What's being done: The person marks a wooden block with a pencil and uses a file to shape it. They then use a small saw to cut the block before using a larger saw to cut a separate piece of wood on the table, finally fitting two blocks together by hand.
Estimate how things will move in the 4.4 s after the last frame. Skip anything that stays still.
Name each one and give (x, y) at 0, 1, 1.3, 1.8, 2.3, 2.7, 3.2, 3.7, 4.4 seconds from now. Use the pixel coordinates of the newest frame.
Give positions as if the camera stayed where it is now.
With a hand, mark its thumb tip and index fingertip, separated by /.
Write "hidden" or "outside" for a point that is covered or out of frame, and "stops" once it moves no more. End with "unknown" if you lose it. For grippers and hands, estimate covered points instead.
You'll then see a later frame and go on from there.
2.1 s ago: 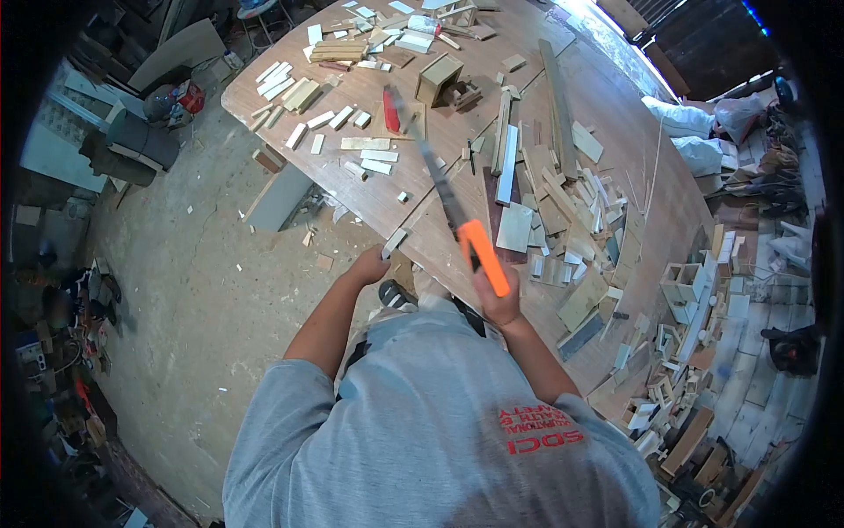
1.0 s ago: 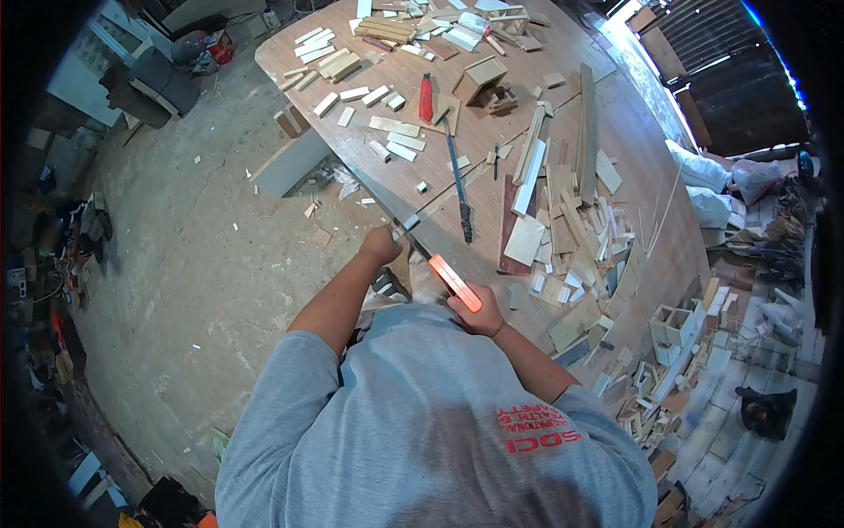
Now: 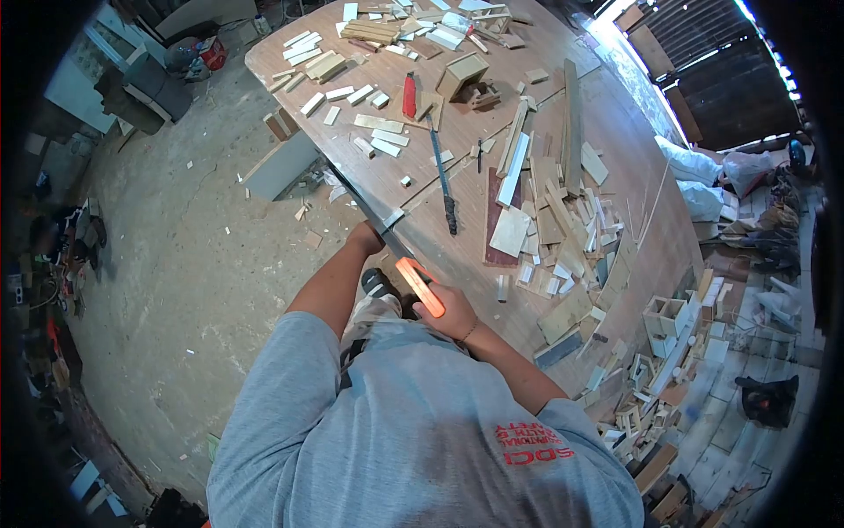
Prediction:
hand saw with orange handle: (392, 247) (415, 242) (451, 295) (466, 312) (463, 314) (385, 243) (446, 307) (414, 274) (383, 232)
right hand: (416, 306)/(427, 300) (446, 303)/(445, 268) (493, 357)/(490, 329) (506, 373)/(504, 333) (507, 380)/(504, 340) (413, 286)/(405, 256) (482, 363)/(475, 329) (449, 329)/(442, 295) (411, 277)/(404, 250)

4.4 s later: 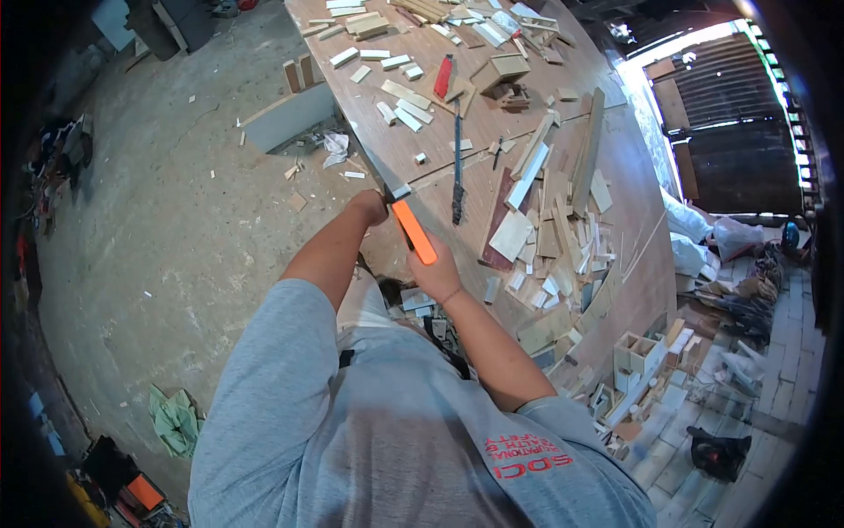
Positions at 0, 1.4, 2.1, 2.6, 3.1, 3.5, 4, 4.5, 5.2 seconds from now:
hand saw with orange handle: (394, 201) (409, 225) (411, 222) (469, 300) (458, 302) (438, 270) (464, 318) (419, 240) (401, 230)
longer pale wooden block: (394, 194) (396, 191) (396, 191) (394, 192) (393, 191) (394, 192) (394, 192) (395, 192) (370, 242)
left hand: (381, 212)/(381, 211) (379, 208)/(379, 208) (378, 205)/(376, 204) (378, 207)/(374, 207) (377, 208)/(376, 207) (377, 209)/(372, 212) (378, 210)/(376, 211) (378, 208)/(377, 208) (376, 248)/(370, 247)
right hand: (413, 255)/(411, 226) (441, 292)/(439, 258) (443, 281)/(439, 252) (512, 371)/(506, 335) (498, 377)/(499, 344) (477, 332)/(472, 302) (498, 381)/(495, 345) (450, 305)/(449, 292) (420, 275)/(420, 263)

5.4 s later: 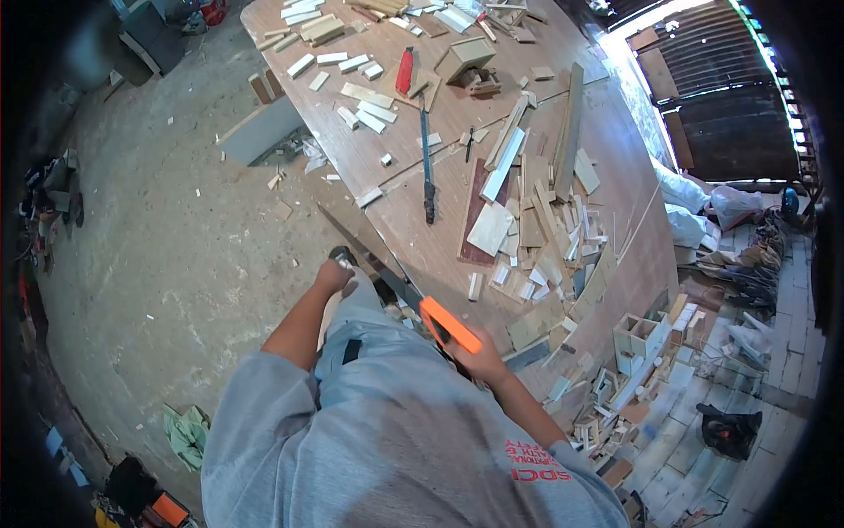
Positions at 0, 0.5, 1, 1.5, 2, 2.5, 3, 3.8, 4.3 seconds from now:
hand saw with orange handle: (409, 293) (488, 232) (548, 241) (541, 227) stops
longer pale wooden block: (344, 263) (352, 228) (393, 222) (367, 218) (301, 173) (312, 116) (349, 115) (385, 119) (388, 110)
short pale wooden block: (369, 197) (369, 197) (369, 197) (369, 197) (369, 197) (379, 193) (402, 160) (396, 126) (397, 121)
left hand: (354, 276)/(345, 274) (381, 241)/(358, 238) (410, 239)/(402, 229) (370, 197)/(376, 213) (298, 150)/(307, 162) (319, 118)/(323, 121) (361, 114)/(363, 112) (394, 115)/(404, 111) (397, 105)/(404, 101)
right hand: (449, 347)/(445, 325) (501, 332)/(502, 319) (529, 296)/(553, 274) (500, 284)/(513, 257) (380, 217)/(393, 194) (372, 197)/(387, 172) (396, 168)/(424, 139) (381, 137)/(420, 81) (381, 130)/(421, 82)

